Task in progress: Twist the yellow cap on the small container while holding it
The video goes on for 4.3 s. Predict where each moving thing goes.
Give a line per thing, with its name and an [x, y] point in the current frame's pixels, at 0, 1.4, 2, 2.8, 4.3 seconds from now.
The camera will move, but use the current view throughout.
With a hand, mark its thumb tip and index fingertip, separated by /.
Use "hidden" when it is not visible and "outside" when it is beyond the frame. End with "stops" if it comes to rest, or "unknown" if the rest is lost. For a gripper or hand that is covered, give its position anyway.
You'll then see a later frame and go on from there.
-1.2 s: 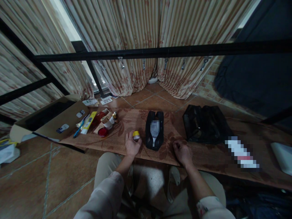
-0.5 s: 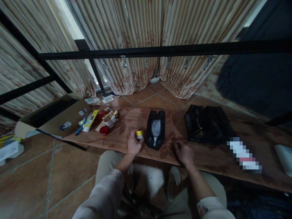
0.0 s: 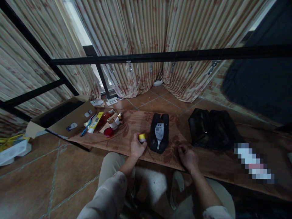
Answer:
right hand: [179, 148]/[179, 148] [180, 147]/[179, 147] [180, 147]/[179, 147] [177, 147]/[176, 147] [181, 156]/[179, 155]

